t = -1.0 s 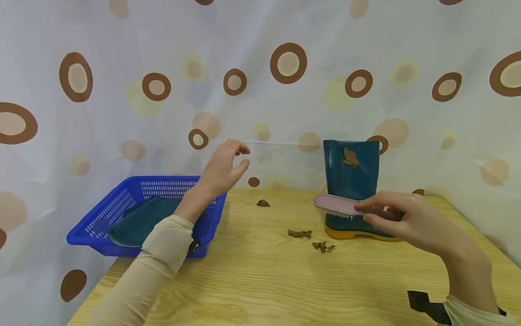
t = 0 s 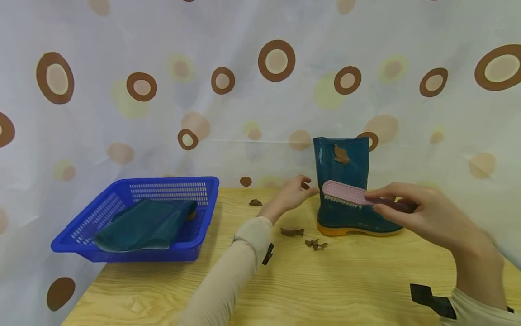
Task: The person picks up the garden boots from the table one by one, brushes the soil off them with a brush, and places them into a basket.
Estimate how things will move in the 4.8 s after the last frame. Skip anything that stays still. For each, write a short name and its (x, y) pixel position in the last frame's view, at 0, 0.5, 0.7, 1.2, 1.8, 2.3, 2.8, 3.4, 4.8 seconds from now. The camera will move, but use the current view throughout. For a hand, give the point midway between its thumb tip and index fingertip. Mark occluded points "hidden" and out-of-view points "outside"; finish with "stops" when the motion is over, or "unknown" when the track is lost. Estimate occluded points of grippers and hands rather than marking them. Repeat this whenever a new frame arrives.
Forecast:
teal rubber boot: (343, 184) (343, 184) (343, 184) (346, 184) (358, 184) (333, 188) (301, 217) (289, 227) (285, 228)
pink scrubbing brush: (361, 197) (365, 195) (364, 195) (363, 195) (367, 190) (364, 185) (350, 192) (345, 191) (325, 203)
left hand: (319, 183) (326, 180) (326, 181) (330, 182) (337, 178) (307, 177) (276, 201) (271, 212) (266, 217)
right hand: (372, 202) (375, 200) (374, 200) (373, 201) (378, 199) (375, 196) (363, 202) (361, 203) (338, 212)

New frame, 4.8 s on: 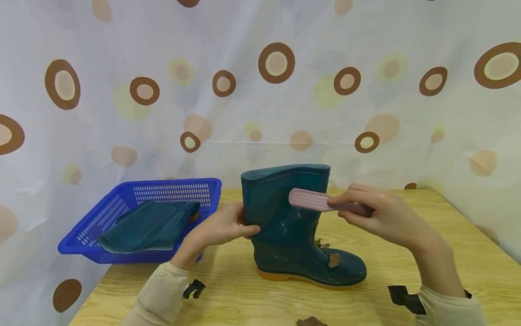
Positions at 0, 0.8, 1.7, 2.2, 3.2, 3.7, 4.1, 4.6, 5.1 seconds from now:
teal rubber boot: (287, 226) (267, 226) (258, 227) (258, 227) (258, 227) (258, 227) (258, 228) (259, 227) (264, 230)
pink scrubbing brush: (326, 202) (327, 219) (318, 243) (332, 242) (326, 244) (349, 234) (328, 243) (353, 239) (325, 208)
left hand: (268, 217) (247, 217) (239, 218) (239, 217) (240, 217) (240, 216) (241, 216) stops
right hand: (339, 211) (341, 222) (332, 241) (344, 239) (339, 241) (358, 234) (340, 239) (361, 238) (333, 214)

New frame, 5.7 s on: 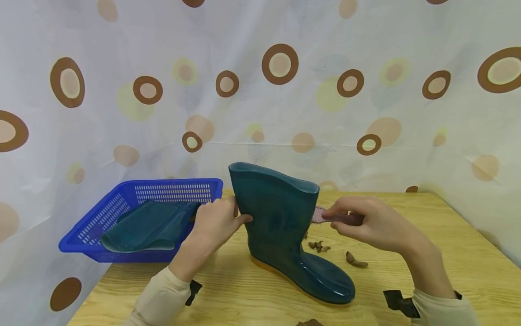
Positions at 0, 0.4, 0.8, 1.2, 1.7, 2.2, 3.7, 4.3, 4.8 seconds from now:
teal rubber boot: (278, 234) (279, 234) (280, 232) (280, 231) (279, 230) (287, 234) (292, 224) stops
pink scrubbing brush: (327, 216) (326, 215) (324, 214) (321, 214) (317, 209) (325, 205) (330, 200) (330, 198) (320, 212)
left hand: (250, 215) (274, 222) (304, 227) (304, 223) (297, 219) (288, 211) (277, 195) stops
right hand: (332, 221) (331, 219) (329, 220) (325, 221) (325, 218) (335, 214) (344, 212) (342, 208) (334, 220)

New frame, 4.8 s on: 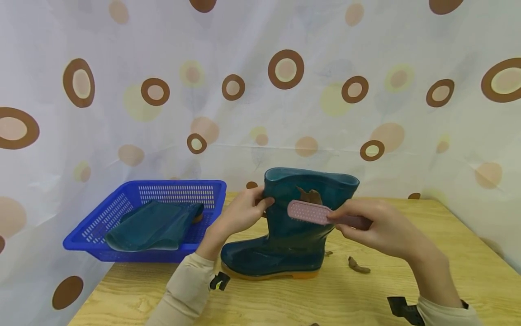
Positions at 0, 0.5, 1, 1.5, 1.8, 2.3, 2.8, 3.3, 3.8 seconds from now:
pink scrubbing brush: (325, 216) (341, 200) (331, 217) (336, 200) (329, 208) (324, 222) (329, 208) (324, 236) (340, 209)
right hand: (338, 223) (353, 213) (345, 224) (347, 212) (341, 218) (336, 228) (342, 219) (337, 237) (354, 221)

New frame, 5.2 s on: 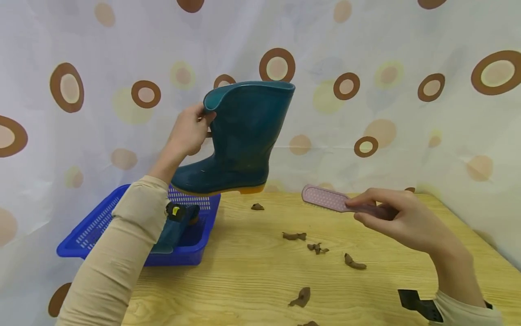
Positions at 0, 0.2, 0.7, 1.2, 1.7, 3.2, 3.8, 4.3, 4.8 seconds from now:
teal rubber boot: hidden (219, 147) (181, 161) (165, 157) (165, 166) (153, 230) (152, 227) (151, 220) (148, 222)
pink scrubbing brush: hidden (340, 202) (332, 208) (330, 208) (329, 209) (330, 210) (336, 209) (338, 210) (340, 212)

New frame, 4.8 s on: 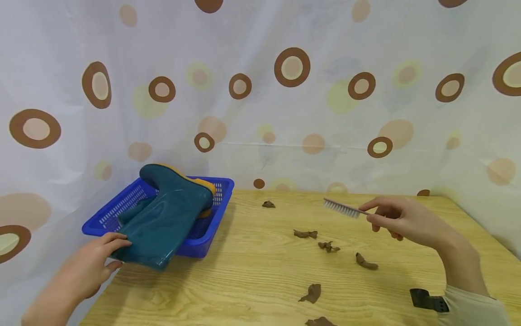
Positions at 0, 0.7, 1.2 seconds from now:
pink scrubbing brush: (354, 211) (364, 204) (374, 211)
left hand: (140, 251) (219, 246) (249, 234)
right hand: (366, 213) (371, 202) (382, 212)

